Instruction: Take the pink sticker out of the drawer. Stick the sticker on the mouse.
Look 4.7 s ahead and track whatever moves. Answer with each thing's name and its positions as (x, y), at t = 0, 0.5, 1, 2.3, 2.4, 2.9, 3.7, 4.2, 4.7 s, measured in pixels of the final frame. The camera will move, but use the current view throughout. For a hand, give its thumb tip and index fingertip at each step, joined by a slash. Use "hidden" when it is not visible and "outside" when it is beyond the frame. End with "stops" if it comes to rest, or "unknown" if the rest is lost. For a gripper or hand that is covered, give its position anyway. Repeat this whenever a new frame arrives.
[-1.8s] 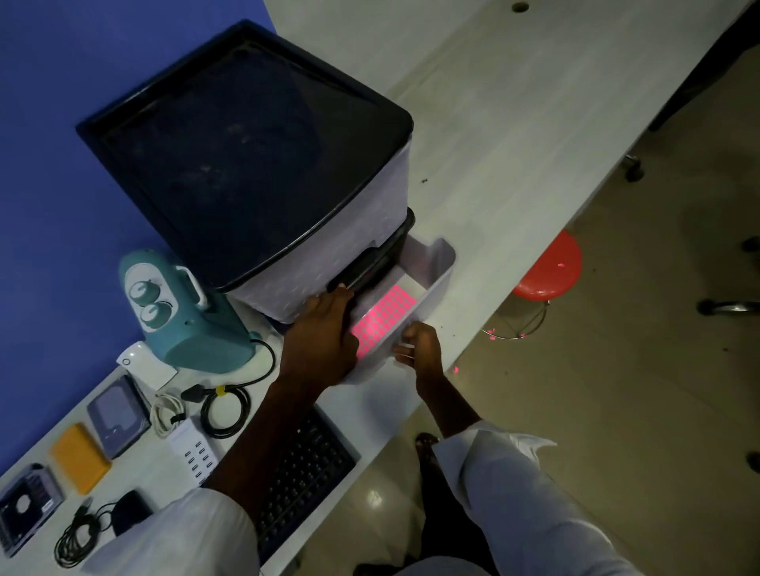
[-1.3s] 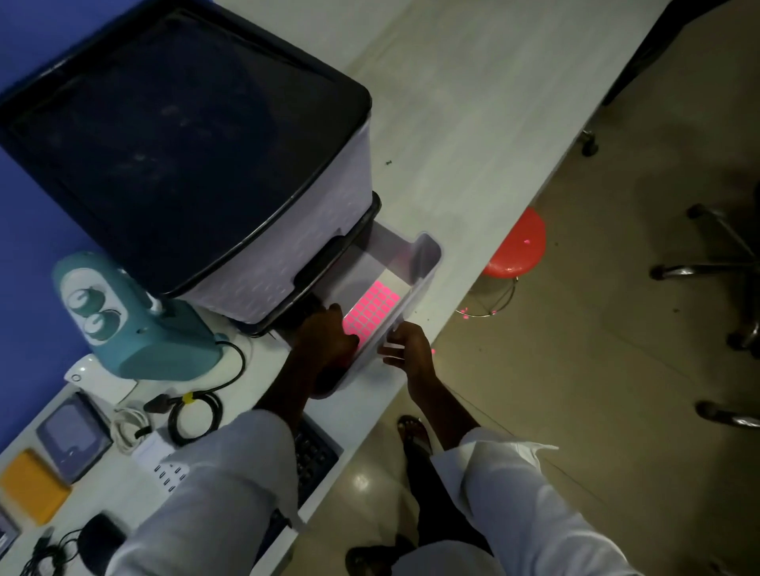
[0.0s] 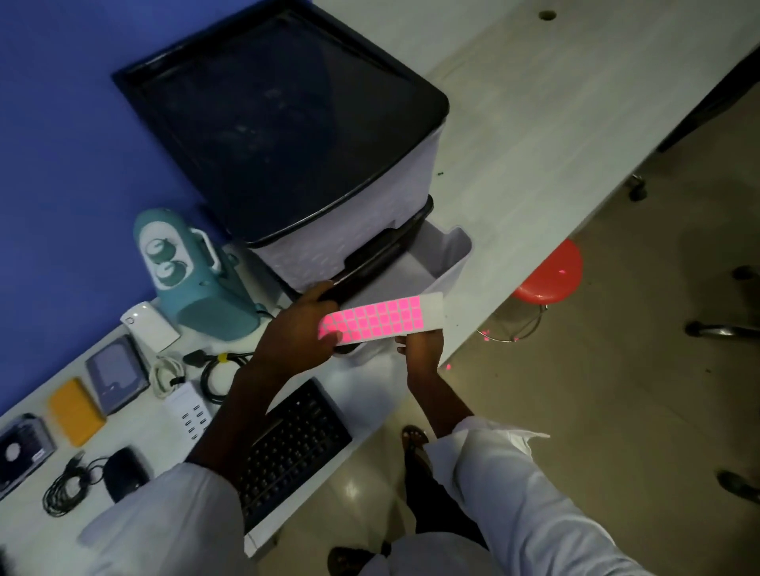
translucent plastic drawer: (410, 285) (402, 283) (394, 280) stops
pink sticker sheet: (380, 318) (375, 309) (304, 368) (126, 432) (124, 435) (111, 445) (113, 445) (101, 456) (99, 457)
left hand: (336, 335)/(330, 323) (336, 333)/(333, 317) (264, 389)/(259, 380) (149, 479)/(149, 470) (147, 481)/(148, 472) (153, 483)/(152, 475) (152, 486)/(150, 476) (149, 489)/(146, 478) (126, 484)/(104, 477)

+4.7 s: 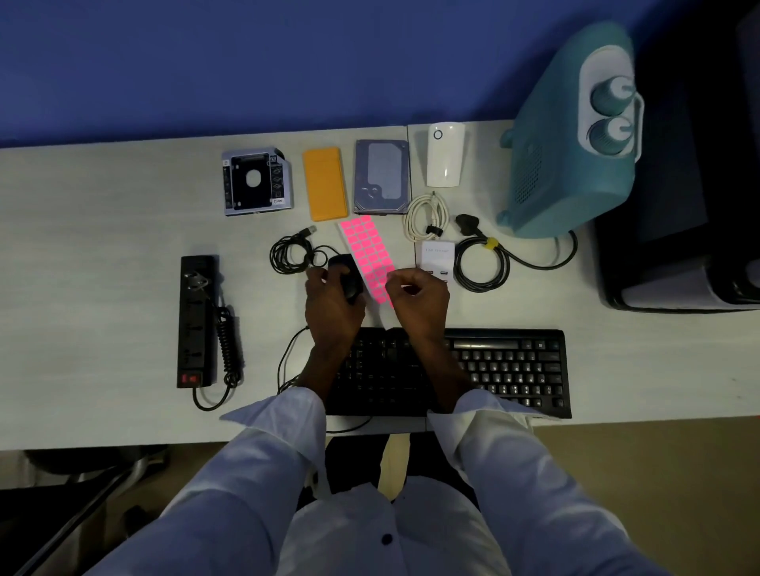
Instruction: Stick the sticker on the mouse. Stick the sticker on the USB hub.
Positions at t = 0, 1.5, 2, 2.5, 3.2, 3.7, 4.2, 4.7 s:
pink sticker sheet: (370, 261) (370, 261) (370, 261) (381, 262) (380, 263) (379, 261) (357, 269) (365, 267)
black wired mouse: (346, 277) (315, 299) (326, 278) (323, 285) stops
small pink sticker: (389, 283) (312, 298) hidden hidden hidden hidden hidden hidden
left hand: (362, 296)/(346, 274) (303, 299)/(320, 288) (344, 294)/(308, 261) (393, 294)/(365, 258) (380, 305)/(356, 278) (383, 310)/(389, 307) (374, 317)/(382, 301) (376, 302)/(382, 306)
right hand: (395, 284)/(389, 277) (314, 288)/(330, 276) (390, 301)/(390, 280) (398, 302)/(407, 280) (394, 319)/(408, 287) (393, 313)/(396, 298) (377, 312)/(381, 303) (378, 312)/(385, 302)

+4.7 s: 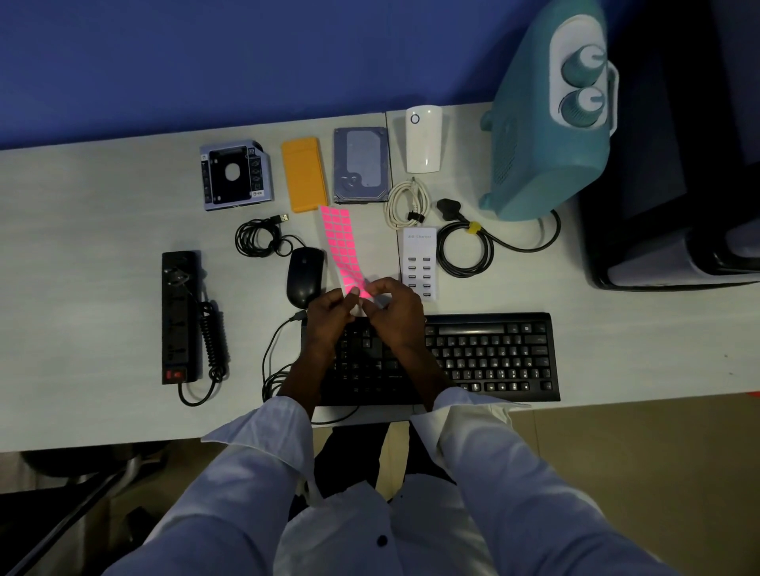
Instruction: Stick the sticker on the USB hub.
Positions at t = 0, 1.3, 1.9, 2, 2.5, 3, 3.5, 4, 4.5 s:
small pink sticker: hidden hidden hidden hidden (368, 296) (423, 278) (455, 271) (420, 260) (409, 266)
left hand: (358, 290)/(364, 294) (359, 293)/(356, 295) (357, 294)/(355, 293) (357, 293)/(354, 293) (354, 292)/(349, 289) (397, 277)/(379, 251) (442, 276)/(400, 232) (397, 262)/(415, 255) (397, 262)/(415, 250)
right hand: (360, 300)/(367, 290) (360, 302)/(361, 298) (355, 304)/(363, 293) (358, 301)/(363, 291) (375, 297)/(369, 292) (426, 283)/(425, 277) (459, 275)/(455, 267) (426, 258)/(426, 256) (409, 266)/(422, 253)

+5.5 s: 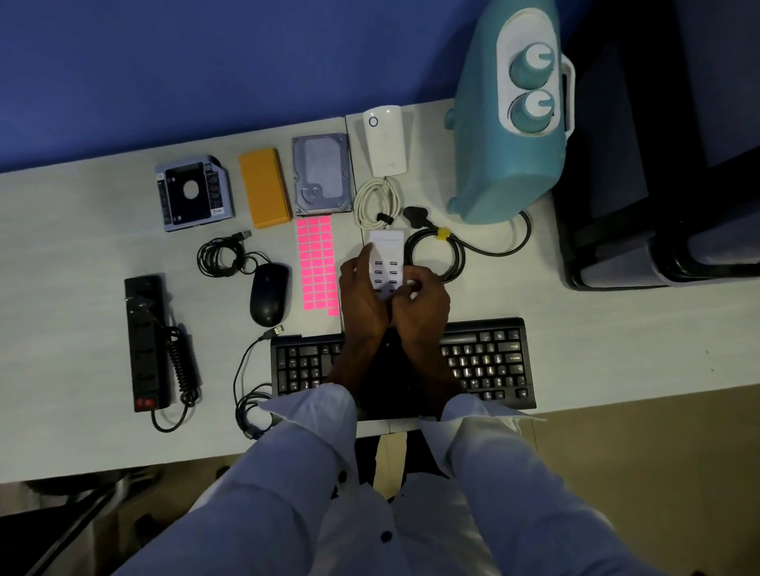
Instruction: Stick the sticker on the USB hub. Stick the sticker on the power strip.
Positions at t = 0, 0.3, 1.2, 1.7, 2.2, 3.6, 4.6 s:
black power strip: (147, 343) (147, 343) (147, 343) (147, 343) (147, 343) (133, 339) (151, 364)
small pink sticker: hidden hidden (338, 314) hidden hidden (171, 341) (149, 362)
left hand: (392, 284)/(366, 252) (332, 305)/(311, 284) (325, 318)/(325, 309) (327, 316)/(326, 302) (328, 316)/(320, 309) (144, 346)/(145, 323) (122, 371)/(141, 359)
right hand: (401, 287)/(403, 270) (359, 308)/(355, 289) (336, 325)/(340, 309) (338, 315)/(339, 308) (356, 307)/(348, 302) (173, 340)/(176, 338) (139, 355)/(160, 338)

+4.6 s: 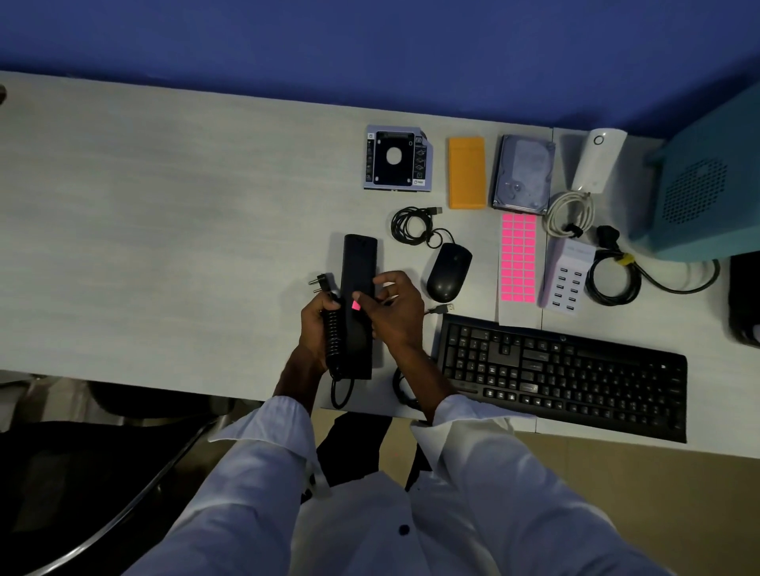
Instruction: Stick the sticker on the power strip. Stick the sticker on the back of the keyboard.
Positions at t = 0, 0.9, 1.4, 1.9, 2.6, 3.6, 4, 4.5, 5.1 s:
pink sticker sheet: (518, 261) (518, 261) (518, 261) (518, 261) (528, 259) (532, 266) (530, 260) (557, 266) (557, 266)
black power strip: (356, 306) (325, 288) (329, 290) (386, 296) stops
small pink sticker: hidden hidden hidden hidden hidden hidden (544, 298) (546, 316) (609, 382)
left hand: (343, 305)/(369, 299) (363, 290)/(303, 256) (370, 287)/(300, 268) (468, 285)/(445, 242) (521, 309)/(503, 282) (508, 306)/(512, 304) (498, 305)/(506, 300) (528, 321)/(524, 302) (552, 428)/(580, 350)
right hand: (351, 295)/(370, 284) (384, 313)/(391, 305) (425, 308)/(429, 300) (504, 311)/(505, 302) (535, 310)/(537, 299) (528, 305)/(527, 298) (549, 302)/(543, 296) (550, 320)/(548, 310) (614, 388)/(613, 383)

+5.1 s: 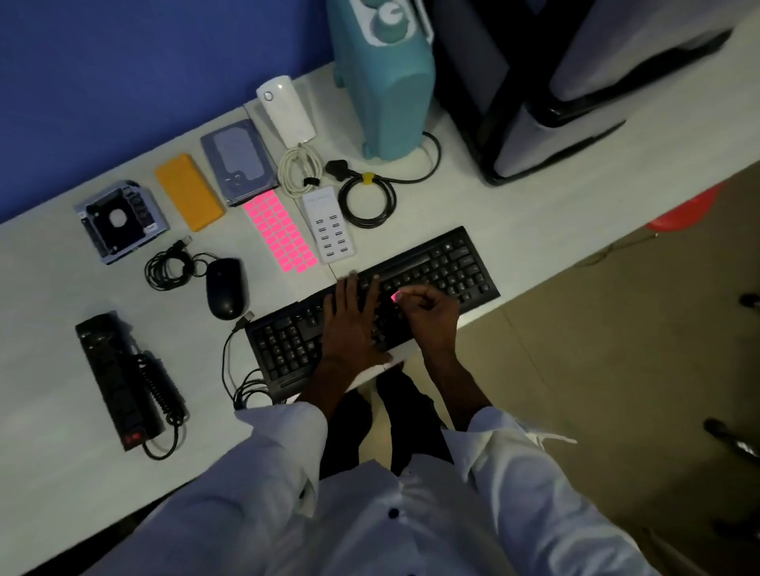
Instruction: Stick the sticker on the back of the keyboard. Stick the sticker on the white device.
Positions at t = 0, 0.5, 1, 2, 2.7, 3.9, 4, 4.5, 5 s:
black keyboard: (373, 314) (392, 285) (363, 254) (355, 257) (380, 322) stops
small pink sticker: (395, 297) (425, 331) (386, 270) (368, 245) hidden hidden hidden hidden hidden
left hand: (391, 361)/(372, 282) (382, 316)/(393, 273) (353, 254)/(358, 231) (346, 256)/(351, 232) (369, 359)/(402, 315) (313, 320)/(312, 294) (302, 311)/(300, 290) (305, 285)/(286, 270) (305, 289)/(289, 279)
right hand: (402, 299)/(400, 296) (430, 338)/(426, 331) (387, 276)/(390, 273) (378, 247)/(390, 249) (434, 317)/(420, 320) (319, 291)/(318, 286) (302, 285)/(304, 277) (316, 277)/(317, 258) (320, 286)/(316, 260)

